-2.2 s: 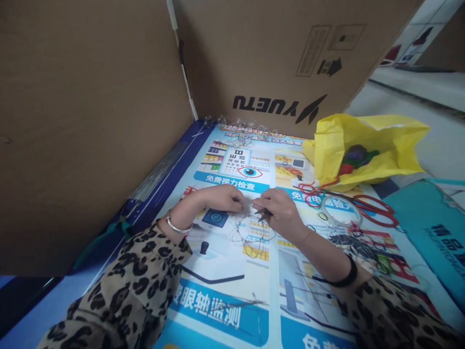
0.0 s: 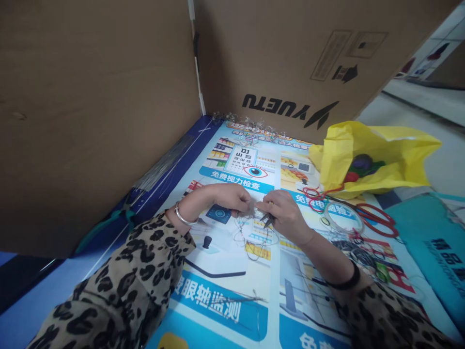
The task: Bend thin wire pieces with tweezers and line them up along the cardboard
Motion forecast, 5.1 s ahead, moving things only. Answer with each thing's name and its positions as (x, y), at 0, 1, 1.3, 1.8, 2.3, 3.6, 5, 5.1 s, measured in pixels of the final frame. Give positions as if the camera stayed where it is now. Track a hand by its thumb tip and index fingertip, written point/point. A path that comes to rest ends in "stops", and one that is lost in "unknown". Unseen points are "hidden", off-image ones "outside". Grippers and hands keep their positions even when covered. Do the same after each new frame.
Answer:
small metal pliers with yellow grips: (268, 219) (268, 217) (268, 216) (266, 213) (276, 205) (280, 197) (264, 207) (263, 207)
thin looped silver wire piece: (251, 229) (246, 228) (246, 228) (247, 228) (244, 226) (243, 218) stops
left hand: (246, 211)/(242, 215) (249, 210)/(250, 210) (254, 213)/(252, 214) (252, 214)/(253, 216) (252, 211)/(249, 214) (244, 198)/(243, 202) stops
right hand: (267, 207)/(256, 209) (267, 207)/(255, 207) (266, 207)/(256, 209) (266, 207)/(258, 208) (267, 203)/(261, 198) (272, 201)/(270, 197) (264, 212)/(265, 206) (264, 212)/(266, 206)

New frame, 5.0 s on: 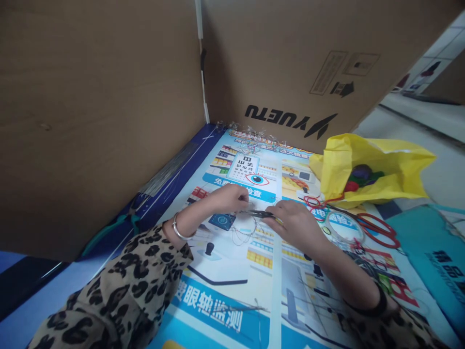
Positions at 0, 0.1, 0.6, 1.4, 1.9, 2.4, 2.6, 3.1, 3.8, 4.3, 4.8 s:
left hand: (246, 205)/(245, 208) (246, 206)/(245, 209) (245, 207)/(246, 209) (246, 209)/(247, 211) (245, 208)/(246, 212) (246, 208)/(246, 213) (246, 208)/(245, 214) (246, 209)/(245, 215) (247, 211)/(247, 217) stops

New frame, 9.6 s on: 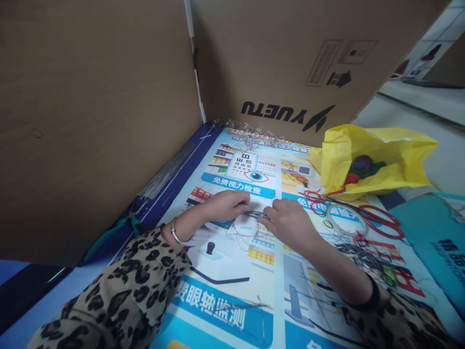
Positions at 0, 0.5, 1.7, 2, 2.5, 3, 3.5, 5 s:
small metal pliers with yellow grips: (259, 214) (270, 207) (267, 209) (266, 211) (266, 211) (266, 211) (271, 213) (262, 209)
left hand: (244, 206)/(245, 210) (243, 206)/(243, 208) (246, 202)/(245, 205) (245, 202)/(244, 203) (244, 200)/(243, 198) (248, 201)/(246, 202) stops
right hand: (261, 219)/(270, 217) (271, 211)/(280, 210) (269, 212)/(277, 211) (269, 213)/(276, 212) (268, 214)/(275, 213) (268, 214)/(276, 213) (272, 216)/(277, 215) (266, 217)/(264, 209)

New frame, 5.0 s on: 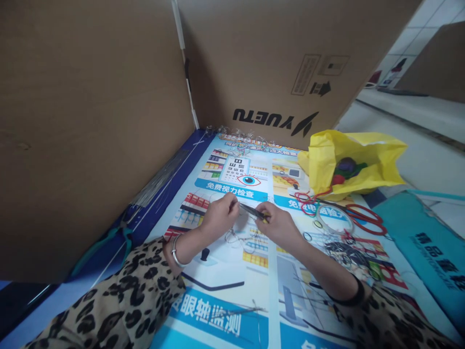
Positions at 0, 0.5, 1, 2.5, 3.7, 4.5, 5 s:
left hand: (236, 205)/(236, 206) (241, 212)/(242, 216) (244, 214)/(247, 216) (242, 213)/(243, 218) (238, 212)/(243, 213) (242, 208)/(241, 214) (242, 209)/(241, 214)
right hand: (259, 220)/(257, 213) (261, 219)/(259, 213) (261, 219)/(258, 213) (259, 221)/(256, 219) (258, 221)/(257, 221) (258, 219)/(263, 218) (264, 220)/(269, 218)

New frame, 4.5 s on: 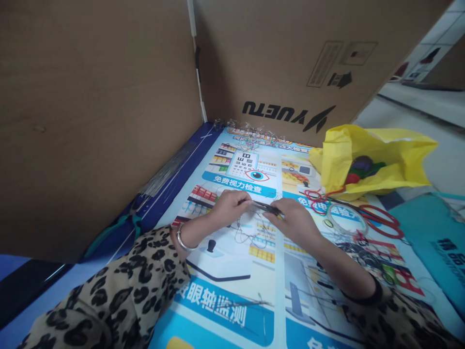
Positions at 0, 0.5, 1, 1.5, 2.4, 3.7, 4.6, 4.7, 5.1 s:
small metal pliers with yellow grips: (269, 208) (268, 213) (265, 216) stops
left hand: (250, 202)/(249, 208) (251, 203)/(249, 208) (249, 206)/(249, 210) (250, 206)/(248, 211) (246, 212)/(250, 214) (246, 213)/(255, 213) (246, 208)/(254, 210) stops
right hand: (266, 214)/(271, 213) (272, 216)/(277, 214) (277, 217)/(276, 220) (281, 220)/(278, 222) (282, 221)/(279, 223) (284, 222)/(280, 224) (284, 220)/(279, 222) stops

